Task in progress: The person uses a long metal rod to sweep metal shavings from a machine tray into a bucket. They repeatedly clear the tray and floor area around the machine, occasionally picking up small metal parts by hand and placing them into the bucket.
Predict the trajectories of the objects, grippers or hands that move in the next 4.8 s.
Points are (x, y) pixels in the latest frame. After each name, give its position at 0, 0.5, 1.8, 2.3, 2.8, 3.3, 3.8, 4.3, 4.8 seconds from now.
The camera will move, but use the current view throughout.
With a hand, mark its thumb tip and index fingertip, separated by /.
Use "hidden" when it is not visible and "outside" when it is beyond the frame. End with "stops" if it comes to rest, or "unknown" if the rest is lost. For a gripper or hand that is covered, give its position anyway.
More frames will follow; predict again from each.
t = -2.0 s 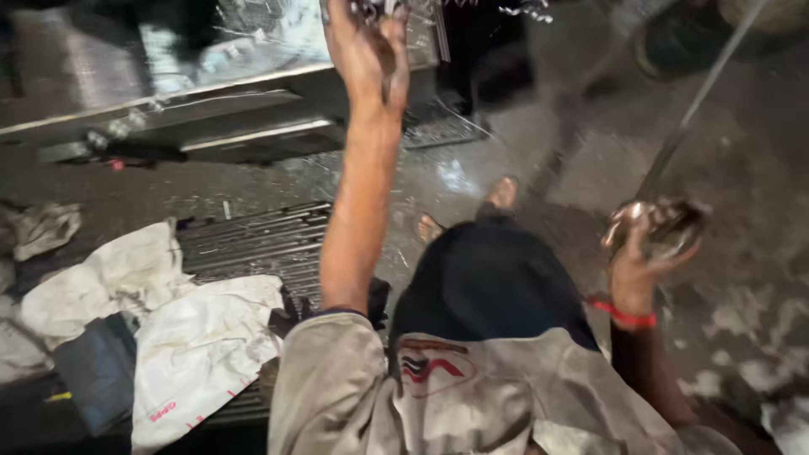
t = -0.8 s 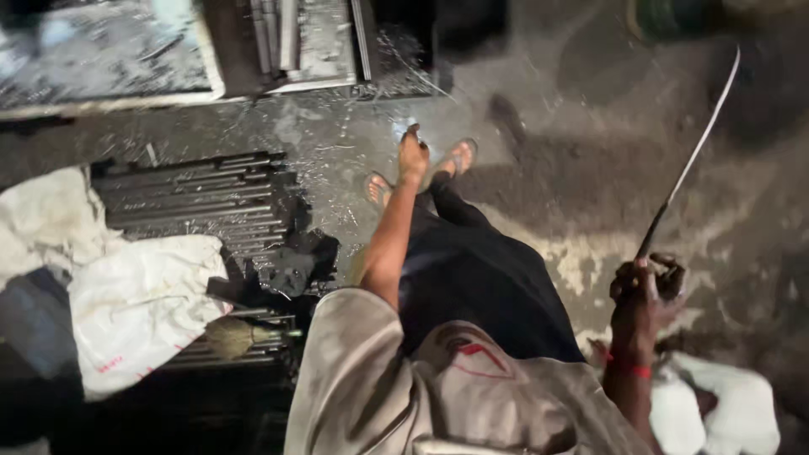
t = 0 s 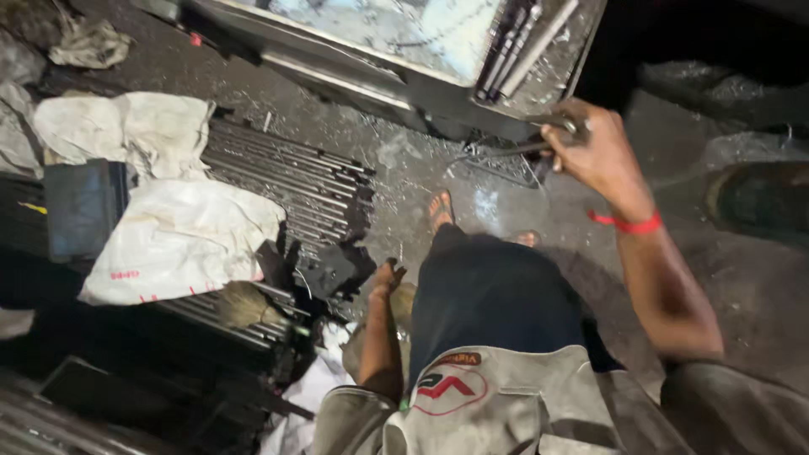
long hooked metal rod: (506, 150) (488, 68) (557, 299) (590, 307) (616, 341) (645, 335) (703, 223) outside outside
left hand: (415, 258)/(400, 246) (395, 205)/(382, 195) (436, 175)/(431, 158) (487, 198)/(481, 180) (438, 96)/(417, 94) (437, 80)/(417, 90) (568, 59)/(545, 53) outside outside
right hand: (543, 129)/(541, 121) (474, 47)/(479, 35) (559, 281)/(562, 282) (595, 290)/(593, 290) (613, 323)/(605, 324) (643, 316)/(634, 316) (716, 235)/(682, 247) outside outside

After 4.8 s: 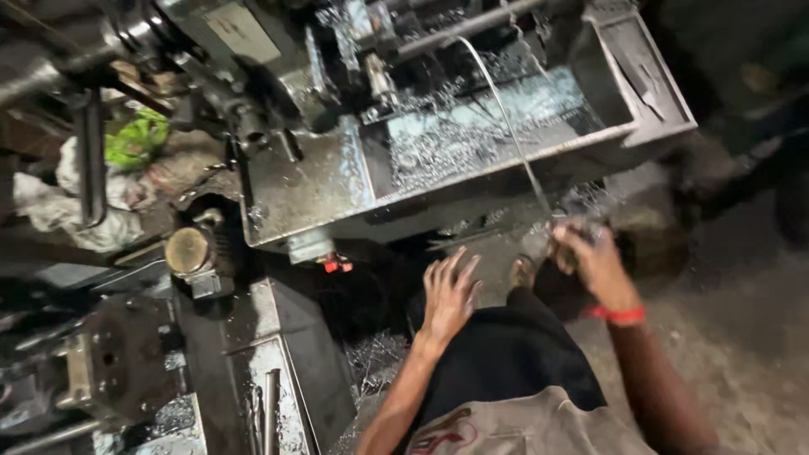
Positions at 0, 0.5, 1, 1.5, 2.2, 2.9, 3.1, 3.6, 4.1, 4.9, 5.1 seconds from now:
long hooked metal rod: (516, 142) (530, 16) (547, 94) (568, 150) (531, 151) (586, 136) (614, 138) (602, 178) (510, 255) (500, 238) (478, 205)
bunch of long curly metal shavings: (445, 142) (445, 142) (445, 142) (445, 142) (442, 158) (470, 173) (490, 164) (459, 184) (385, 260) (370, 367) (370, 367)
left hand: (482, 285)/(477, 257) (430, 340)/(417, 333) (457, 270)/(439, 266) (448, 306)/(432, 305) (471, 253)/(452, 249) (498, 160)/(467, 196) (475, 160)/(479, 186) (450, 167)/(462, 155) (371, 287)/(374, 260) (396, 365)/(418, 375) (405, 364)/(414, 377)
right hand: (559, 233)/(552, 233) (592, 73)/(596, 53) (633, 149)/(628, 143) (606, 180)/(606, 174) (584, 165)/(576, 152) (673, 112)/(661, 115) (706, 126)/(690, 126) (740, 185)/(722, 180) (677, 277)/(665, 260) (625, 287)/(618, 270) (544, 192)/(542, 178)

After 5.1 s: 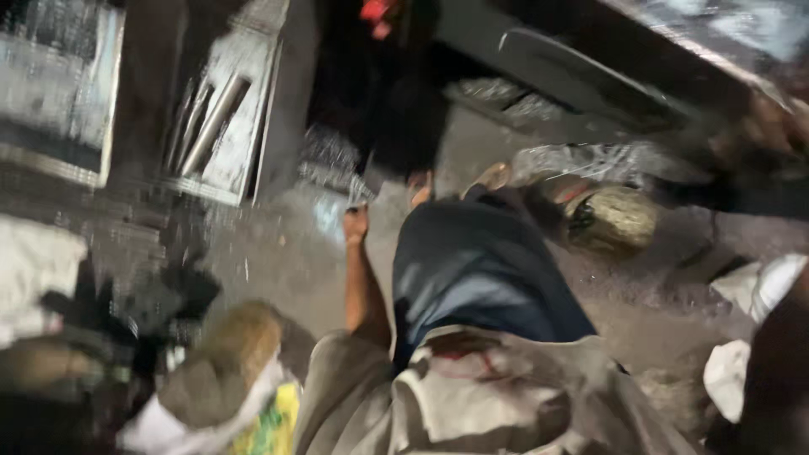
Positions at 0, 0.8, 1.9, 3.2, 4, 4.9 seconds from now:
left hand: (371, 180)/(366, 197) (366, 214)/(346, 211) (462, 212)/(461, 186) (433, 225)/(436, 203) (470, 254)/(478, 246) (425, 215)/(433, 197)

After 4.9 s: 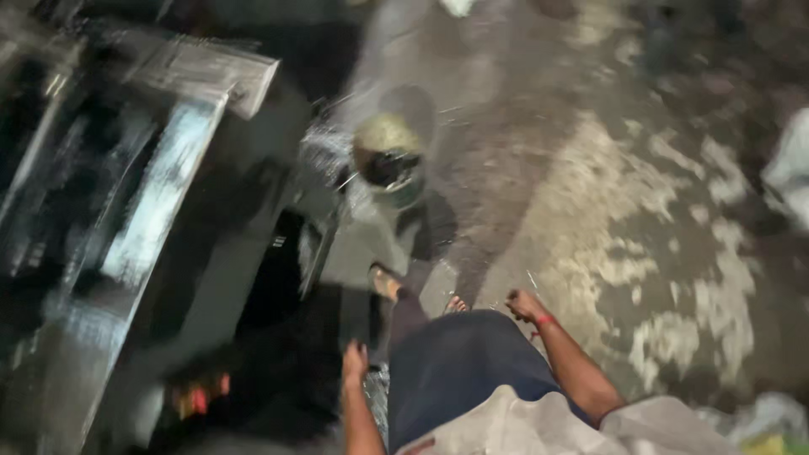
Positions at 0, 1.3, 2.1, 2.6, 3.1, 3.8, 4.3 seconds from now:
long hooked metal rod: hidden (175, 211) (270, 146) (214, 122) (220, 122) (222, 139) (220, 149)
left hand: (370, 334)/(359, 325) (316, 332)/(312, 331) (317, 269)/(314, 274) (317, 287)/(315, 292) (161, 284)/(145, 289) (149, 273)/(140, 262) (173, 282)/(158, 277)
right hand: (495, 297)/(499, 298) (164, 221)/(166, 201) (307, 67)/(306, 73) (272, 95)/(268, 88) (270, 84)/(271, 78) (271, 109)/(270, 114) (271, 131)/(270, 134)

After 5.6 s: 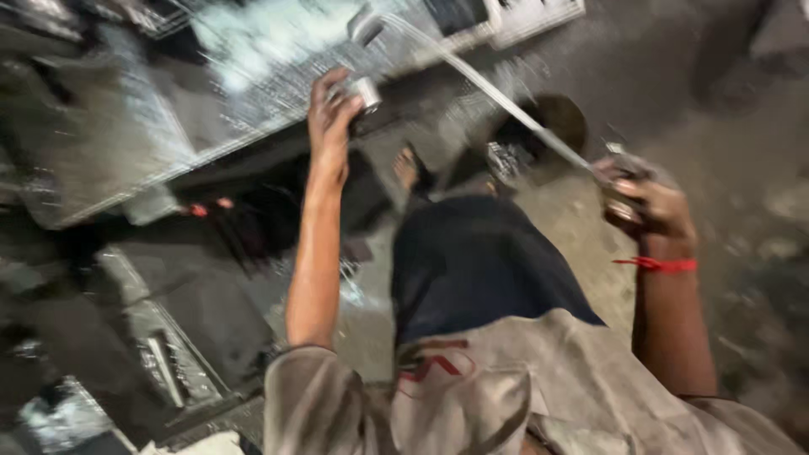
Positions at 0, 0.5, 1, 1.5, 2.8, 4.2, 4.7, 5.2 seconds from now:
long hooked metal rod: (499, 99) (646, 189) (446, 73) (405, 21) (400, 22) (383, 16) (549, 111) (578, 198)
small metal bushing: (363, 95) (534, 137) hidden hidden hidden hidden hidden hidden
small metal bushing: (365, 25) (550, 70) hidden hidden hidden hidden hidden hidden
small metal bushing: hidden hidden hidden hidden hidden hidden outside (548, 132)
left hand: (359, 103)/(342, 73) (498, 152)/(485, 125) (413, 158)/(408, 148) (376, 137)/(372, 125) outside outside outside outside
right hand: (623, 185)/(607, 166) (723, 307)/(724, 291) (527, 151)/(519, 137) (437, 63)/(439, 41) (444, 80)/(436, 84) (432, 76)/(426, 77) (586, 244)/(583, 227) (569, 261)/(573, 260)

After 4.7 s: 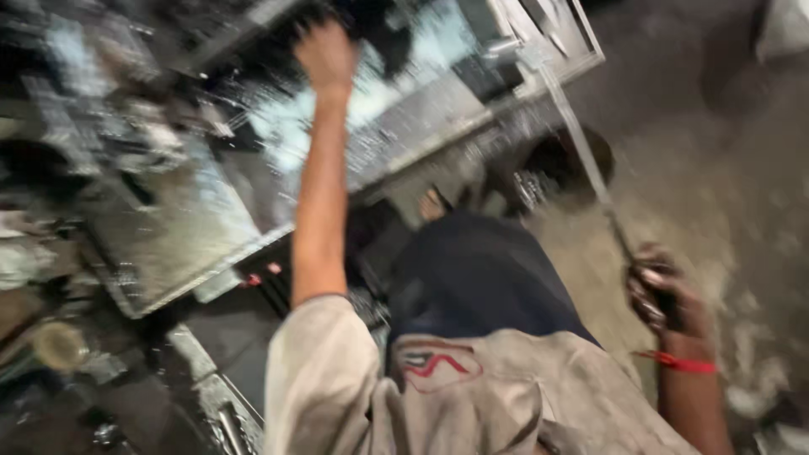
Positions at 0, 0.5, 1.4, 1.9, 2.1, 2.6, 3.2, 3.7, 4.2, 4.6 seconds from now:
long hooked metal rod: (584, 152) (622, 225) (645, 101) (432, 105) (401, 91) (364, 50) (292, 40) (656, 112) (681, 162) (502, 109)
small metal bushing: (506, 48) (580, 167) hidden hidden hidden hidden hidden hidden hidden hidden
left hand: (348, 27)/(327, 18) outside (506, 189)/(482, 171) (298, 114)/(268, 119) (312, 96)/(293, 89) (417, 117)/(409, 88) (370, 164)/(357, 143) (377, 151)/(353, 134) (302, 126)/(244, 113) (324, 124)/(282, 98)
right hand: (647, 273)/(639, 256) (626, 288)/(629, 287) (705, 230)/(701, 212) (537, 183)/(533, 164) (505, 170)/(502, 153) (447, 138)/(454, 127) (384, 92)/(380, 92) (724, 240)/(729, 229) (710, 275)/(717, 278) (580, 191)/(586, 183)

